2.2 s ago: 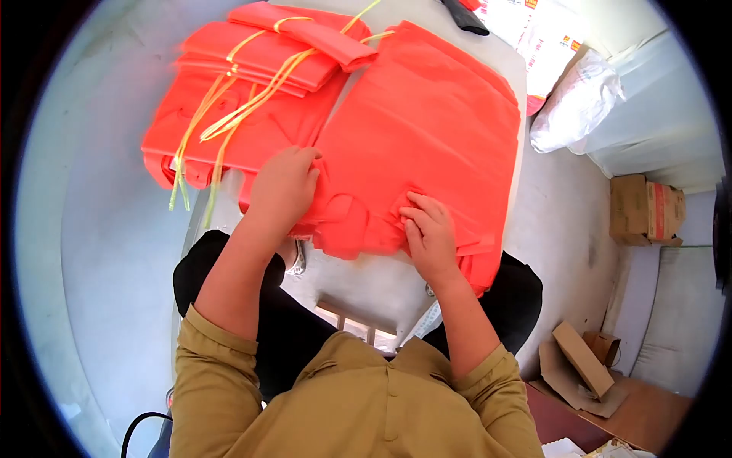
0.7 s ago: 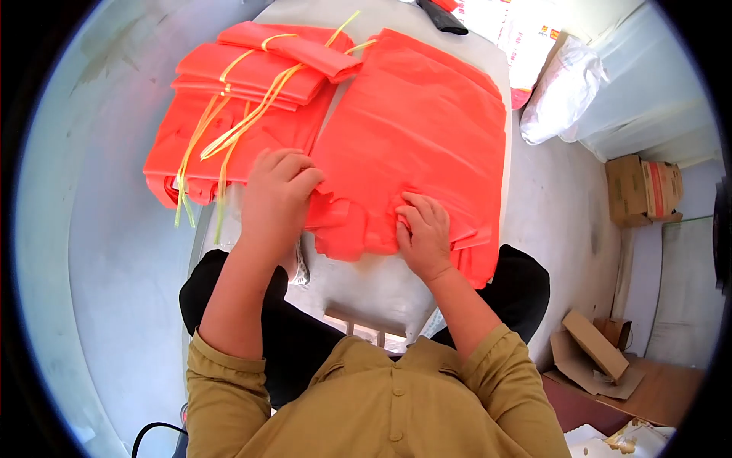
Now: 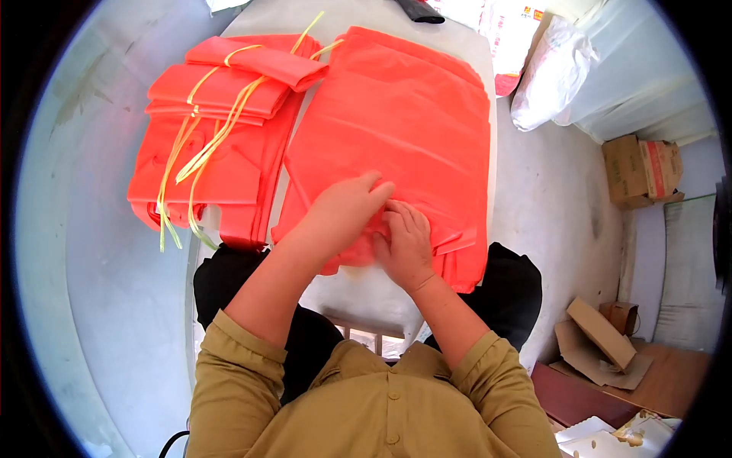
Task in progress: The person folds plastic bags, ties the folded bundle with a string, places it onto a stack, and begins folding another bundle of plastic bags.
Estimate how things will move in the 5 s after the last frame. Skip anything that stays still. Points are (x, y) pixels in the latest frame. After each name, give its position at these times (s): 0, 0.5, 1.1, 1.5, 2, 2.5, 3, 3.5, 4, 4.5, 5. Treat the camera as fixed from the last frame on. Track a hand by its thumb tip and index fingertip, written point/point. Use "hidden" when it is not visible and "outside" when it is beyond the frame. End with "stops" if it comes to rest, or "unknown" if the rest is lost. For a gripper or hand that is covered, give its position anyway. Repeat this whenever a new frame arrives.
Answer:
left hand: (368, 209)/(382, 191) (359, 215)/(373, 201) (344, 233)/(364, 219) (344, 240)/(362, 221) (346, 230)/(363, 216) (360, 221)/(361, 215) (367, 222)/(365, 205) (369, 203)/(365, 197) (352, 212)/(362, 199) (322, 203)/(333, 186) (331, 182)/(324, 171)
right hand: (380, 235)/(382, 212) (380, 235)/(384, 211) (383, 261)/(374, 239) (362, 265)/(364, 249) (375, 235)/(375, 225) (383, 241)/(384, 214) (385, 210)/(387, 213) (384, 235)/(380, 212) (391, 226)/(383, 200) (419, 222)/(402, 202) (433, 189)/(436, 189)

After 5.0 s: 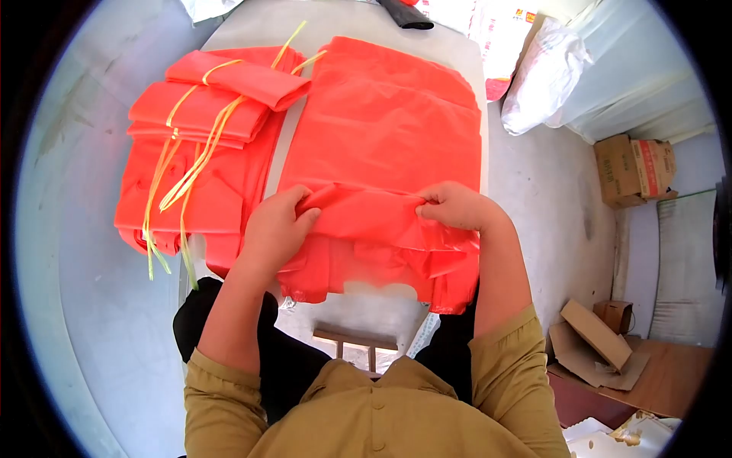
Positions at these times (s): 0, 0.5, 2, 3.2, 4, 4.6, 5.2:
bundle of red plastic bags: (380, 177) (389, 180) (395, 180) (391, 177) (397, 181) (403, 184) (400, 179)
left hand: (315, 211)/(308, 198) (309, 197)/(299, 187) (305, 189)/(296, 191) (325, 226)/(344, 197) (300, 232)/(323, 210) (313, 166)/(307, 157) (309, 175)/(308, 159)
right hand: (422, 213)/(424, 211) (456, 230)/(453, 221) (449, 223)/(447, 211) (415, 244)/(397, 207) (469, 245)/(448, 226) (481, 179)/(481, 174) (474, 175)/(476, 171)

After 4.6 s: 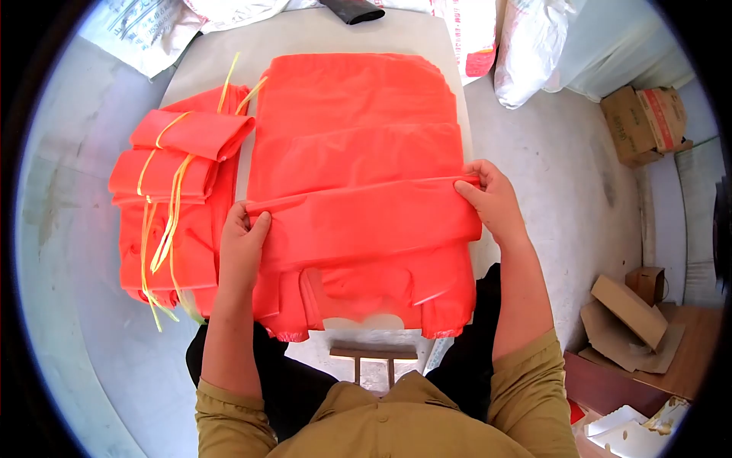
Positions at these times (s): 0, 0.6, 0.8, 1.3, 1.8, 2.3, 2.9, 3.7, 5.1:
bundle of red plastic bags: (364, 210) (363, 202) (360, 205) (362, 206) (363, 203) (366, 202) (376, 239) (379, 212) (379, 217)
left hand: (266, 211)/(261, 201) (266, 219)/(264, 202) (271, 223)/(269, 206) (341, 262)/(336, 209) (295, 265)/(294, 211) (283, 258)/(296, 219) (270, 271)/(274, 267) (349, 241)/(351, 199) unknown
right hand: (458, 183)/(460, 174) (452, 177)/(456, 170) (452, 178)/(460, 170) (377, 251)/(369, 202) (449, 238)/(436, 193) (466, 226)/(442, 197) (486, 242)/(474, 232) (380, 252)/(369, 216) (470, 211)/(475, 179)

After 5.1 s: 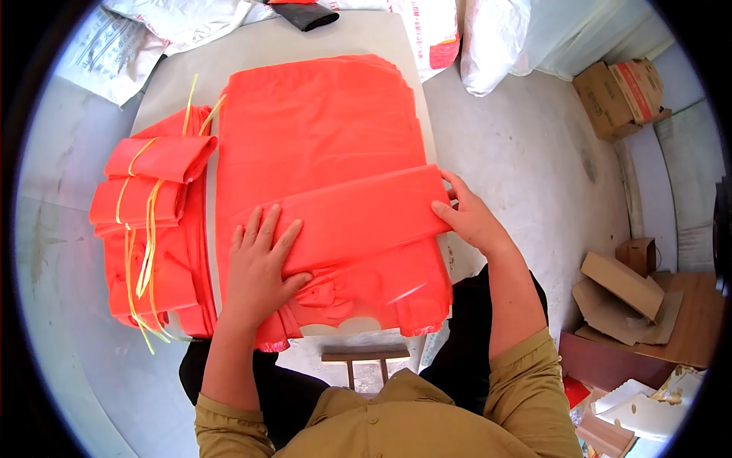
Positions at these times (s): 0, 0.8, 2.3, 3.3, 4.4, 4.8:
bundle of red plastic bags: (343, 221) (336, 224) (344, 213) (357, 224) stops
yellow tie string: (149, 252) (149, 252) (149, 252) (149, 252) (149, 252) (168, 248)
right hand: (433, 204)/(437, 172) (445, 202)/(439, 170) (363, 218)/(367, 191) (363, 209)/(379, 171) (372, 208)/(374, 162) (373, 210)/(376, 164)

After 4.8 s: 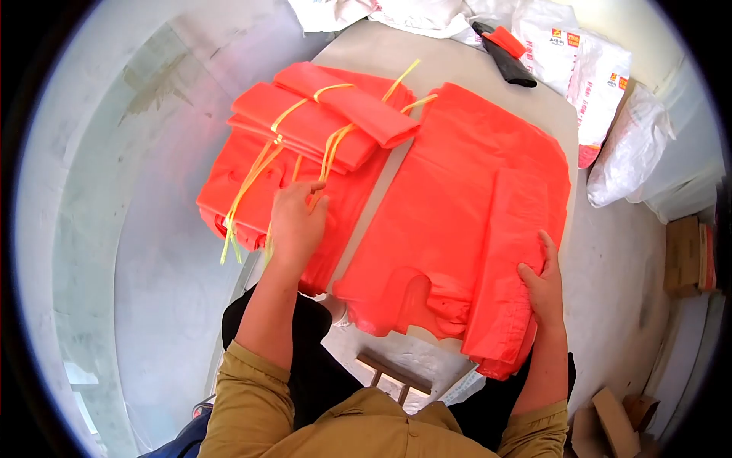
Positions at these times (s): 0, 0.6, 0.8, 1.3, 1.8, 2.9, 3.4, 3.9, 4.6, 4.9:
bundle of red plastic bags: (508, 266) (508, 266) (509, 271) (498, 279) (514, 281) (531, 274) stops
yellow tie string: (319, 185) (389, 218) (452, 254) (452, 238) (458, 242) (545, 274) (551, 267) (535, 251) (500, 255) (494, 250)
yellow tie string: (332, 149) (383, 160) (415, 183) stops
left hand: (324, 199)/(319, 181) (392, 219)/(397, 217) (454, 264)/(453, 265) (499, 284)/(515, 290) (497, 353)/(502, 351) (457, 252)/(458, 253) (468, 255)/(472, 251) (487, 265)/(494, 258) (500, 255)/(506, 252) (491, 256)/(490, 258)
right hand: (523, 265)/(538, 231) (521, 265)/(540, 230) (530, 262)/(542, 231) (513, 271)/(529, 238) (523, 271)/(541, 234) (576, 283)/(573, 280) (595, 274)/(588, 281) (560, 254)/(539, 241) (526, 256)/(512, 250) (511, 271)/(508, 255)

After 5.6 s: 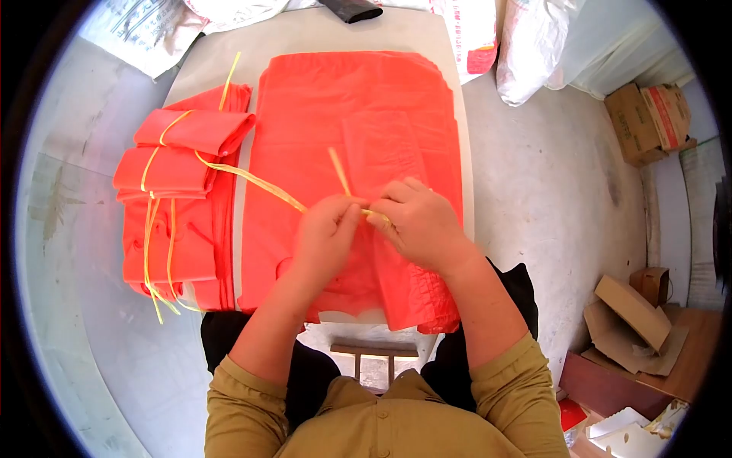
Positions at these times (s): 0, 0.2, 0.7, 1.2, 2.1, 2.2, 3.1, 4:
bundle of red plastic bags: (395, 218) (395, 218) (395, 218) (387, 225) (387, 225) (384, 225) (384, 227) (384, 221)
left hand: (361, 208)/(363, 208) (344, 215)/(338, 219) (343, 216)/(334, 222) (365, 227)/(363, 222) (362, 214)/(360, 214) (365, 217)/(362, 212) (365, 212)/(368, 217) (354, 233)/(346, 209)
right hand: (377, 219)/(380, 210) (392, 198)/(393, 189) (372, 202)/(386, 213) (367, 218)/(366, 217) (376, 217)/(366, 205) (374, 218)/(362, 204) (377, 225)/(369, 218) (407, 213)/(422, 167)

